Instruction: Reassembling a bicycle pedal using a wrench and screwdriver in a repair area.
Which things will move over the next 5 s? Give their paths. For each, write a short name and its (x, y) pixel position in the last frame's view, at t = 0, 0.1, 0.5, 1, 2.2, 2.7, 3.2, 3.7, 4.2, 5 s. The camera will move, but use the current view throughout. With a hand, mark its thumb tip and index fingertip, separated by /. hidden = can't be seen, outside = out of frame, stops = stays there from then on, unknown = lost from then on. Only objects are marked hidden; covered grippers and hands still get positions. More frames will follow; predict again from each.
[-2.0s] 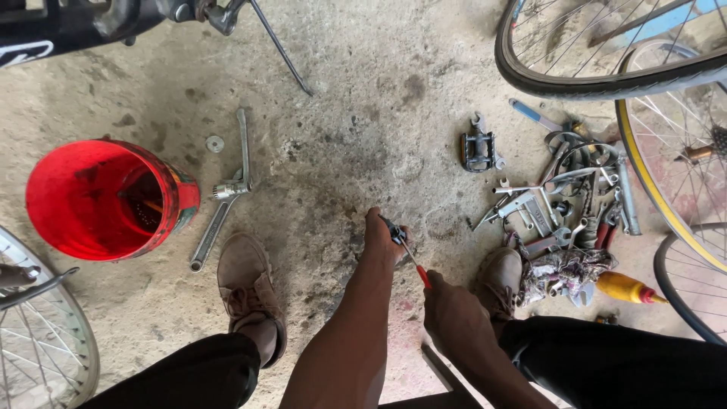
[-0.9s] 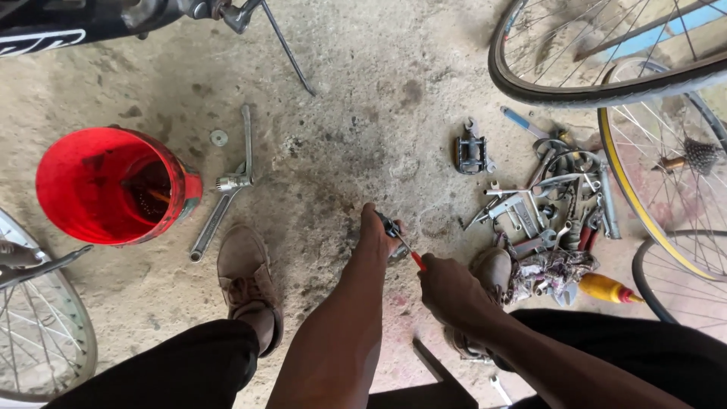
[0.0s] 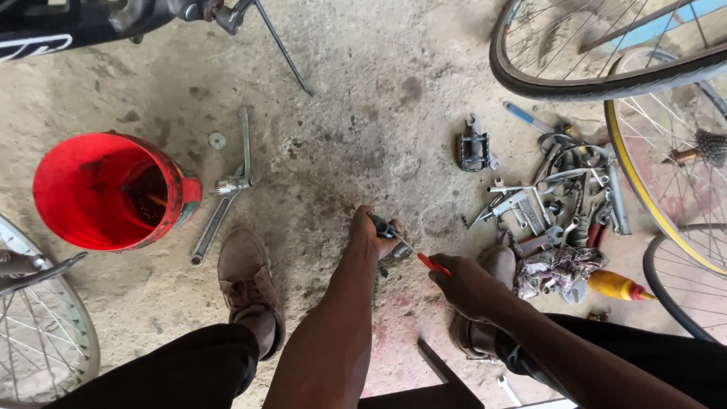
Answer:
black bicycle pedal with orange reflector: (383, 227) (383, 227) (389, 230) (390, 232) (398, 176) (451, 19) hidden hidden hidden hidden
red-handled screwdriver: (421, 257) (419, 256) (415, 257) (422, 260) (466, 227) (631, 195) (702, 196) (516, 223) (500, 198) (499, 191)
left hand: (370, 208)/(376, 218) (369, 206)/(375, 218) (368, 208)/(382, 216) (372, 210)/(379, 220) (373, 150)/(418, 153) outside unknown
right hand: (431, 271)/(424, 267) (429, 278)/(425, 271) (423, 281)/(431, 280) (431, 278)/(428, 278) (494, 253)/(479, 231) (721, 265)/(669, 242) outside (546, 321)/(546, 240) (527, 294)/(523, 208) (526, 281)/(513, 202)

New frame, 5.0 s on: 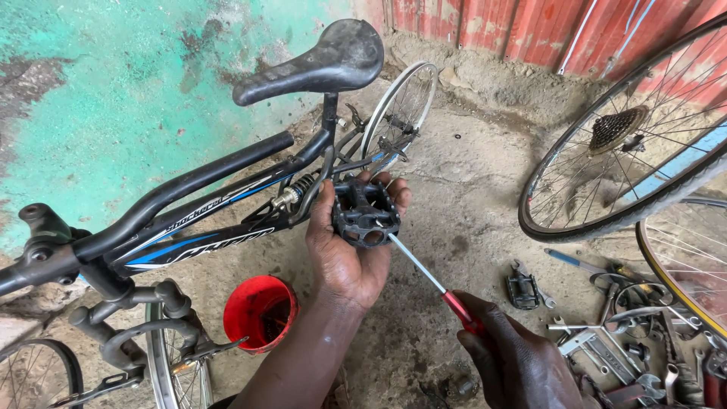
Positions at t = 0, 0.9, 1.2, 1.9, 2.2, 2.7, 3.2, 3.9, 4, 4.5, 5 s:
black bicycle pedal with orange reflector: (365, 212) (364, 216) (382, 232) (378, 252) (444, 326) (428, 343) (426, 339) (448, 321) (460, 324) (444, 320) (465, 293)
red-handled screwdriver: (448, 295) (445, 295) (450, 298) (524, 304) (547, 291) (498, 293) (490, 292) (488, 290) (503, 309) (542, 327) (542, 327)
folding hex key multi-tool: (576, 342) (576, 342) (576, 342) (576, 342) (576, 342) (576, 342) (576, 342) (576, 342) (576, 342) (586, 352) (569, 317)
left hand: (325, 185)/(363, 176) (337, 190)/(360, 180) (359, 198)/(392, 194) (368, 214)/(371, 217) (459, 285)/(464, 290) (440, 309)/(449, 312) (443, 304)/(448, 315) (467, 337)/(458, 327) (484, 340)/(473, 339) (472, 338)/(462, 327) (477, 303)/(480, 297)
right hand: (466, 338)/(457, 301) (462, 332)/(446, 302) (482, 336)/(457, 307) (505, 338)/(521, 336) (506, 331)/(509, 338) (484, 342)/(492, 321) (489, 357)/(500, 347) (494, 341)/(496, 335) (506, 345)/(504, 342) (568, 347)/(606, 370) (561, 316)/(555, 306)

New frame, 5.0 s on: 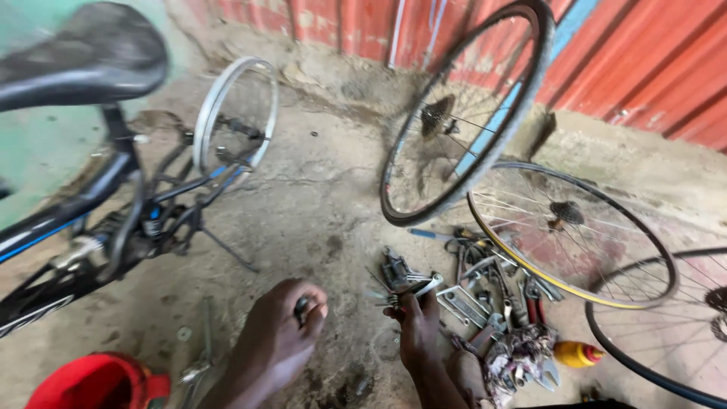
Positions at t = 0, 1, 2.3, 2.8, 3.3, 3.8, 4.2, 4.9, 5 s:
black bicycle pedal with orange reflector: (303, 309) (219, 329) (217, 276) (283, 295) (261, 356) (247, 339) (234, 306) (228, 292) (229, 290)
folding hex key multi-tool: (413, 292) (312, 279) (320, 270) (329, 243) (326, 277) (338, 272) (335, 296) (345, 316) (345, 318)
left hand: (317, 315)/(320, 307) (258, 320)/(264, 335) (260, 258)/(255, 273) (314, 299)/(312, 290) (303, 280)/(307, 279) (288, 279)/(292, 259) (276, 261)/(273, 265) (318, 296)/(320, 279) (307, 296)/(313, 288)
right hand: (407, 293)/(402, 285) (336, 257)/(300, 263) (323, 289)/(324, 285) (331, 263)/(331, 273) (317, 301)/(330, 292) (336, 264)/(315, 277) (331, 264)/(305, 289) (329, 269)/(307, 306) (328, 270)/(306, 307)

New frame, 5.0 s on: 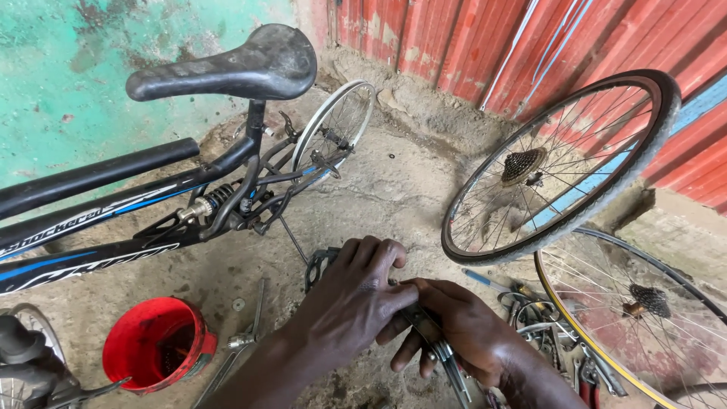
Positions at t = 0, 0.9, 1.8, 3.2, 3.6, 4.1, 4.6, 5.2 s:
black bicycle pedal with orange reflector: (329, 274) (310, 265) (364, 302) (311, 278) (317, 272) (321, 276) (345, 275) (360, 291)
folding hex key multi-tool: (428, 328) (413, 297) (408, 276) (417, 286) (420, 302) (414, 297) (414, 290) (415, 307)
left hand: (392, 299)/(398, 294) (365, 276)/(380, 278) (401, 278)/(402, 277) (383, 283)/(407, 263) (377, 285)/(397, 278) (378, 289)/(393, 276) (389, 265)/(375, 266) (401, 275)/(385, 289)
right hand: (419, 281)/(390, 308) (406, 304)/(397, 291) (419, 289)/(414, 264) (429, 276)/(409, 280) (423, 283)/(407, 291) (424, 286)/(405, 292) (431, 273)/(405, 291) (410, 287)/(399, 270)

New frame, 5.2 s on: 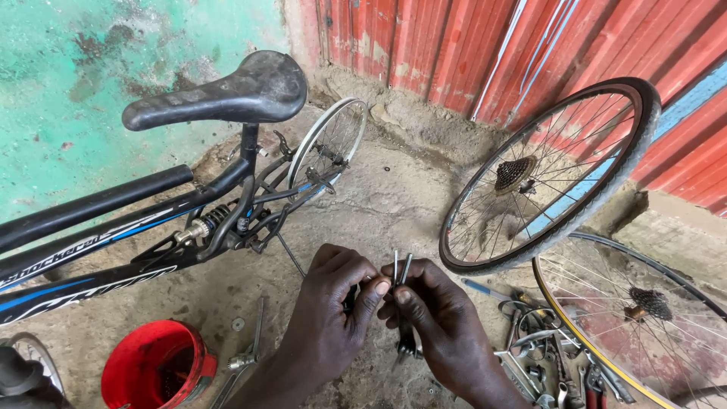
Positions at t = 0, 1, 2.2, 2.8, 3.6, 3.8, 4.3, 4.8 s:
black bicycle pedal with orange reflector: (349, 302) (363, 329) (347, 329) (357, 300) (356, 324) (357, 327) (360, 298) (365, 299)
folding hex key multi-tool: (404, 316) (416, 331) (418, 360) (412, 359) (409, 322) (409, 322) (401, 321) (397, 332)
left hand: (388, 284)/(373, 299) (393, 282)/(395, 296) (392, 285)/(390, 292) (399, 311)/(390, 307) (399, 304)/(394, 300) (399, 305)/(396, 302) (409, 304)/(392, 305) (396, 311)/(394, 305)
right hand: (399, 296)/(388, 280) (416, 295)/(416, 286) (414, 295)/(406, 286) (409, 298)/(402, 307) (421, 307)/(404, 291) (432, 306)/(407, 299) (408, 300)/(408, 295) (412, 290)/(400, 297)

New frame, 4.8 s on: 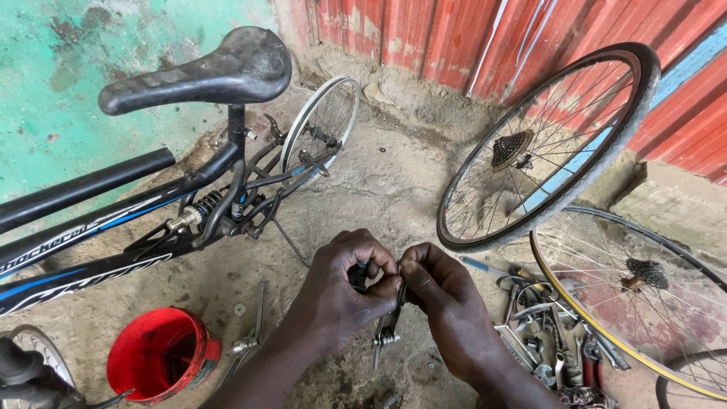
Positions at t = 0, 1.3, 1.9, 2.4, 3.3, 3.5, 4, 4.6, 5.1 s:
black bicycle pedal with orange reflector: (359, 277) (360, 283) (361, 269) (347, 301) (360, 375) (353, 337) (347, 297) (325, 258) (320, 270)
folding hex key multi-tool: (393, 309) (395, 273) (390, 277) (373, 293) (443, 273) (409, 311) (399, 297) (383, 298) (386, 292)
left hand: (391, 288)/(388, 282) (396, 261)/(391, 262) (394, 259)/(388, 270) (369, 247)/(371, 252) (421, 334)/(435, 343) (374, 259)/(405, 259) (313, 230)/(376, 235) (270, 219)/(318, 226) (286, 213)/(337, 207)
right hand: (407, 267)/(396, 274) (397, 267)/(400, 254) (401, 276)/(408, 268) (380, 300)/(407, 271) (482, 234)/(447, 234) (430, 261)/(396, 269) (391, 294)/(397, 329) (380, 294)/(393, 340) (378, 300)/(385, 330)

